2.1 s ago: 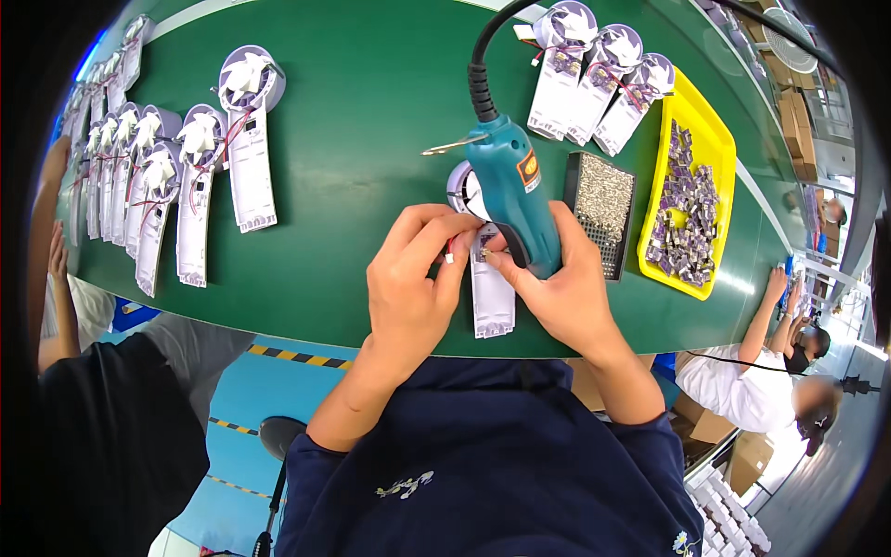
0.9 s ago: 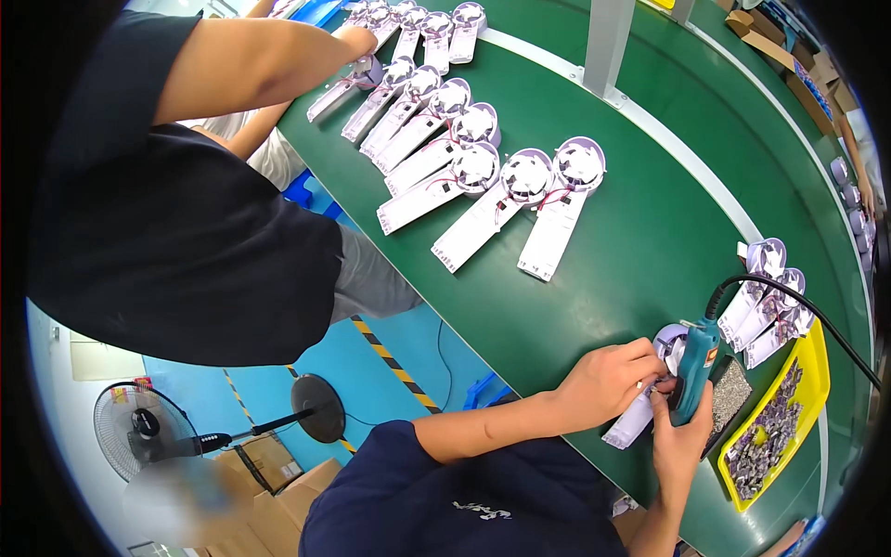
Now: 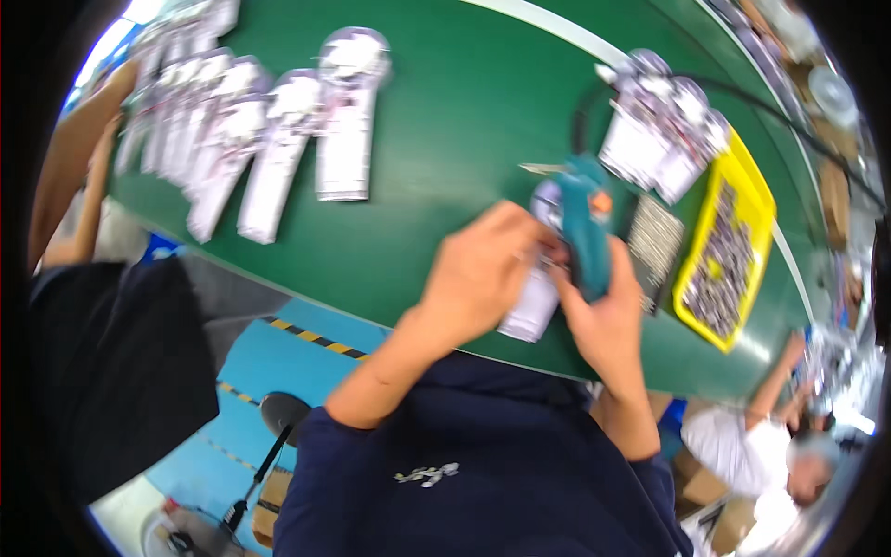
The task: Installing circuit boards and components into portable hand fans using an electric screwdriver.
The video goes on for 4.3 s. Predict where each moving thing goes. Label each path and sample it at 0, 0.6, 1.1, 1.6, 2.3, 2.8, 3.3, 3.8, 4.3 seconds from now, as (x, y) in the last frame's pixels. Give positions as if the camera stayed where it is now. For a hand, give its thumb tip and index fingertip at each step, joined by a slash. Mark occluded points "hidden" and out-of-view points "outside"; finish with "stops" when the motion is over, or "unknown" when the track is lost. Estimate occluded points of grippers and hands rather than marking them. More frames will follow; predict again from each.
teal electric screwdriver: (586, 226) (588, 234) (752, 316) (774, 372) (762, 361) (764, 371) (751, 410) (717, 394) (712, 394)
lilac hand fan housing: (540, 265) (546, 276) (558, 261) (571, 275) (572, 275) (574, 274) (580, 276) stops
small purple circuit board: (547, 258) (547, 272) (560, 267) (574, 278) (577, 278) stops
left hand: (532, 246)/(540, 240) (548, 279)/(553, 254) (550, 278)/(553, 252) (554, 289)/(556, 264) (549, 288)/(551, 263) (552, 290)/(557, 263) (567, 287)/(575, 265) (578, 291)/(581, 270) (580, 290)/(581, 269)
right hand: (563, 271)/(583, 247) (570, 280)/(584, 253) (747, 365)/(720, 289) (755, 428)/(782, 333) (745, 417)/(760, 317) (732, 417)/(754, 324) (728, 484)/(778, 380) (676, 472)/(721, 346) (670, 462)/(706, 339)

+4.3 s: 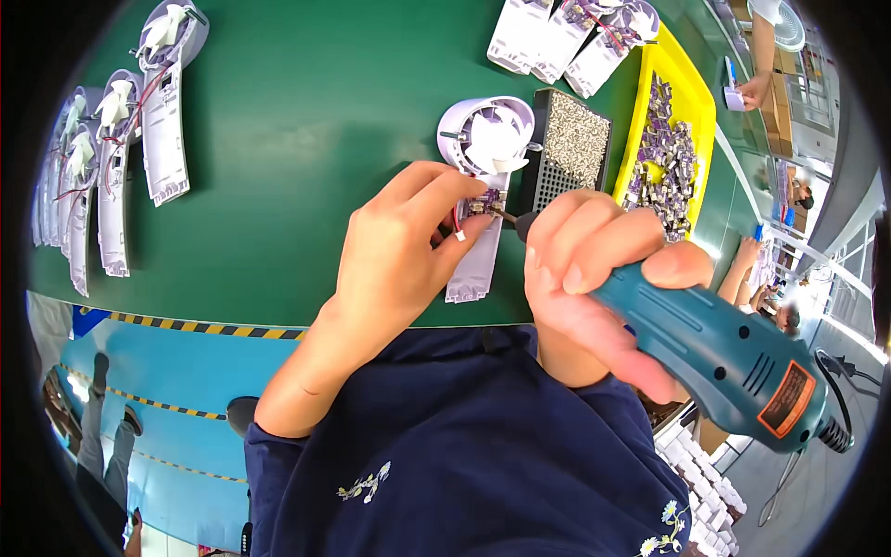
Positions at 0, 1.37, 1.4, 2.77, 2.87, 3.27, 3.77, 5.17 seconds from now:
teal electric screwdriver: (696, 341) (648, 308) (647, 307) (624, 277) (639, 298) (715, 195) (681, 163) (668, 175)
lilac hand fan housing: (482, 201) outside outside outside stops
lilac hand fan housing: (166, 100) (166, 100) (166, 100) (160, 89) (203, 76) (413, 160) (474, 182) (427, 168)
small purple circuit board: (484, 202) outside outside hidden hidden outside stops
left hand: (481, 217)/(475, 190) outside outside (158, 122)/(141, 114) (179, 100)/(170, 90) (368, 184)/(375, 169) (446, 186)/(461, 170) (393, 158)/(396, 147)
right hand: (651, 429)/(679, 268) (646, 328)/(618, 287) (646, 328)/(618, 287) (626, 305)/(594, 263) (643, 317)/(615, 273) (688, 216)/(700, 201) (664, 191)/(680, 175) (656, 206)/(669, 186)

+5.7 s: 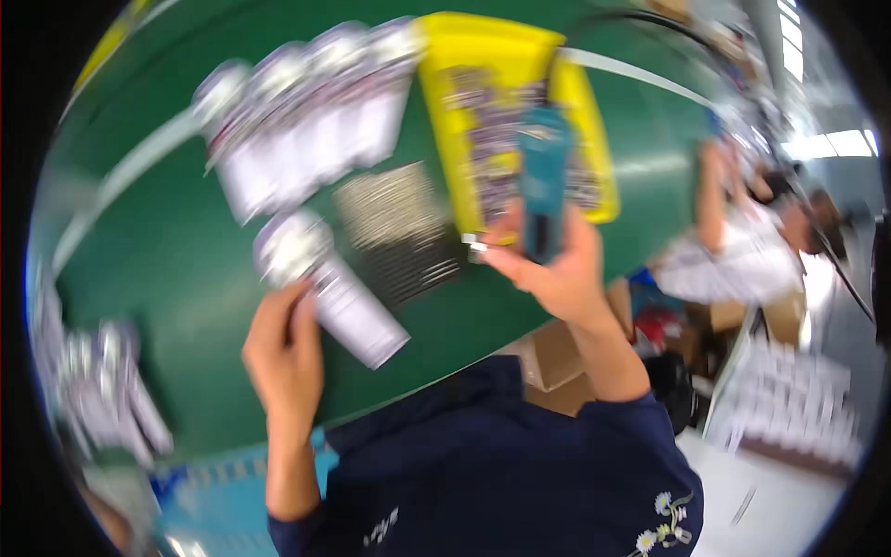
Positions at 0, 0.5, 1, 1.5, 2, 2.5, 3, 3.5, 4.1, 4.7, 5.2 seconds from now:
teal electric screwdriver: (543, 184) (332, 244) (315, 246) (308, 246) (308, 250) (319, 241) (302, 260) (305, 275) (603, 228) (587, 228) (607, 251)
lilac hand fan housing: (329, 285) (320, 308) (313, 317) (312, 319) (312, 319) (317, 313) (309, 321) (316, 316) (358, 317) stops
small purple circuit board: (475, 246) (328, 305) (320, 303) (312, 305) (309, 307) (315, 304) (304, 312) (310, 313) (361, 318) stops
left hand: (305, 301)/(305, 286) (299, 304)/(299, 296) (289, 298)/(284, 286) (282, 291)/(277, 289) (284, 295)/(276, 289) (286, 293)/(280, 287) (287, 312)/(281, 302) (316, 321)/(305, 304) (368, 327)/(348, 306) stops
right hand: (488, 254)/(509, 205) (343, 305)/(340, 263) (333, 304)/(329, 259) (329, 304)/(326, 264) (327, 303)/(326, 265) (333, 305)/(335, 265) (326, 305)/(324, 257) (330, 330)/(324, 269) (642, 314)/(570, 173) (632, 315)/(547, 186) (690, 320)/(602, 201)

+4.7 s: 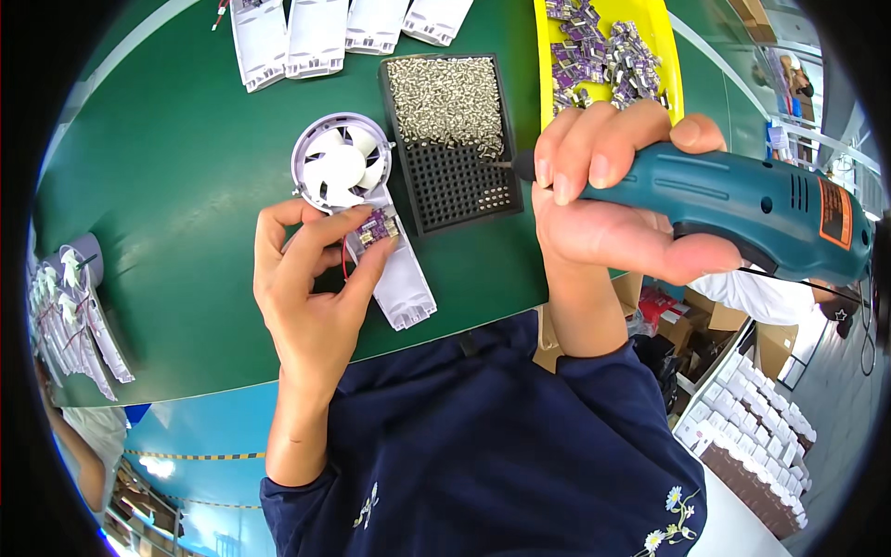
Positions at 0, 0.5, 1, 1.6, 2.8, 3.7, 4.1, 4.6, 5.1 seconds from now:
teal electric screwdriver: (717, 202) (739, 241) (699, 315) (684, 314) (630, 412) (563, 325) (665, 258) (622, 248) (623, 242)
lilac hand fan housing: (372, 227) (375, 225) (375, 223) (380, 219) (381, 220) (382, 223) (250, 249) (176, 53) (203, 40)
small purple circuit board: (374, 228) (379, 228) (376, 227) (380, 217) (383, 222) (381, 223) (248, 248) (177, 48) (204, 35)
left hand: (380, 241)/(358, 213) (384, 243)/(364, 215) (395, 247)/(380, 212) (393, 246)/(382, 231) (392, 239)/(375, 207) (386, 232)/(377, 199) (259, 262)/(240, 226) (175, 59)/(176, 37) (200, 43)/(204, 22)
right hand: (723, 322)/(689, 131) (777, 353)/(783, 187) (700, 469)/(723, 236) (703, 450)/(692, 229) (598, 509)/(592, 346) (476, 414)/(441, 246) (672, 300)/(620, 239) (640, 261)/(595, 233) (637, 258)/(589, 229)

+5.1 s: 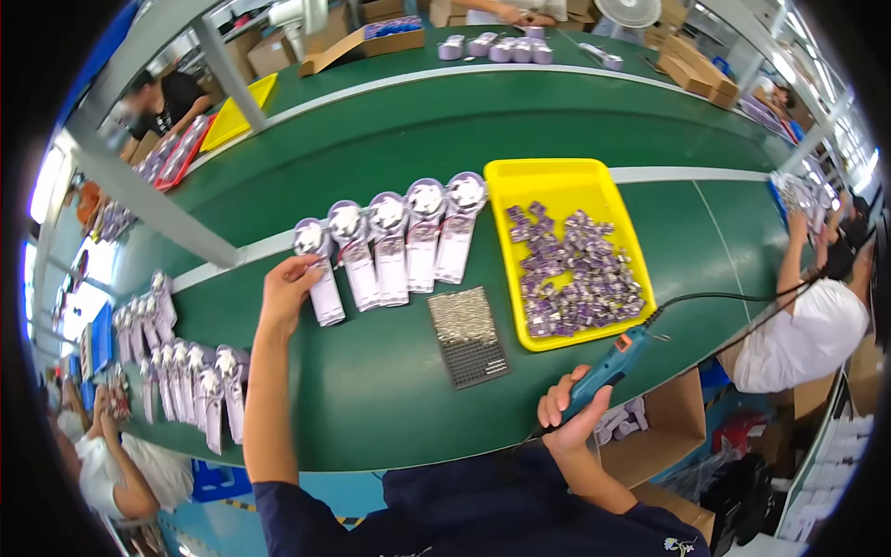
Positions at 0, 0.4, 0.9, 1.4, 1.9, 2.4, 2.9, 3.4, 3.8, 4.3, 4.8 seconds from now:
teal electric screwdriver: (601, 376) (589, 375) (599, 367) (576, 373) (594, 368) (563, 258) (521, 267) (543, 251) (461, 344) (421, 362) (414, 371)
lilac hand fan housing: (319, 272) (312, 290) (316, 284) stops
lilac hand fan housing: (234, 393) (234, 393) (229, 400) (223, 396) (340, 393) (412, 395) (409, 395) (412, 396) (413, 391) (403, 401) (406, 404)
small purple circuit board: (319, 269) (312, 287) (316, 279) stops
small purple circuit board: hidden hidden hidden hidden hidden hidden hidden (538, 287) (434, 391) (411, 398) (408, 403)
left hand: (317, 273)/(316, 258) (313, 289)/(311, 276) (243, 415)/(222, 406) (233, 397)/(226, 389) (314, 397)/(313, 392) (395, 396)/(396, 390) (397, 393)/(401, 389) (396, 394)/(398, 388) (400, 384)/(394, 379) (396, 391)/(388, 386) (393, 394)/(386, 385)
right hand: (615, 384)/(574, 376) (601, 383)/(562, 377) (617, 366)/(580, 357) (581, 389)/(549, 377) (601, 380)/(560, 375) (564, 296)/(568, 271) (537, 301)/(540, 268) (540, 291)/(550, 264) (442, 395)/(447, 363) (418, 401)/(423, 373) (417, 406)/(423, 375)

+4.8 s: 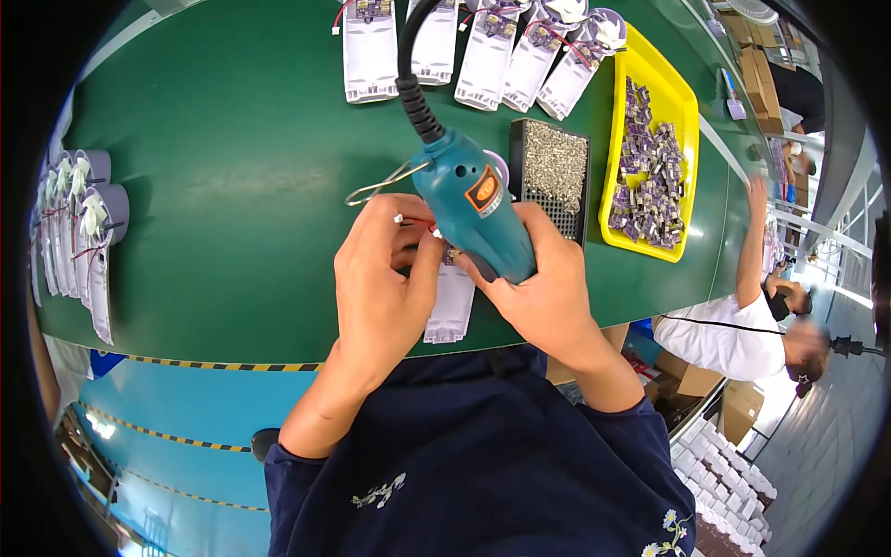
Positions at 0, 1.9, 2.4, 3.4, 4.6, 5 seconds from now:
teal electric screwdriver: (476, 209) (741, 290) (730, 267) (749, 284) (720, 313) (742, 337)
lilac hand fan housing: (457, 259) (464, 234) (470, 232) (472, 224) (469, 225) (477, 226)
small purple circuit board: (454, 256) (464, 238) (473, 235) (473, 231) (469, 228) (477, 226)
left hand: (430, 234)/(426, 218) (461, 252)/(455, 223) (473, 251)/(464, 221) (466, 271)/(478, 228) (482, 294)/(487, 280) (486, 295)/(497, 278)
right hand: (463, 263)/(490, 221) (734, 359)/(748, 253) (729, 335)/(729, 227) (726, 354)/(711, 231) (654, 375)/(699, 300) (704, 408)/(709, 314)

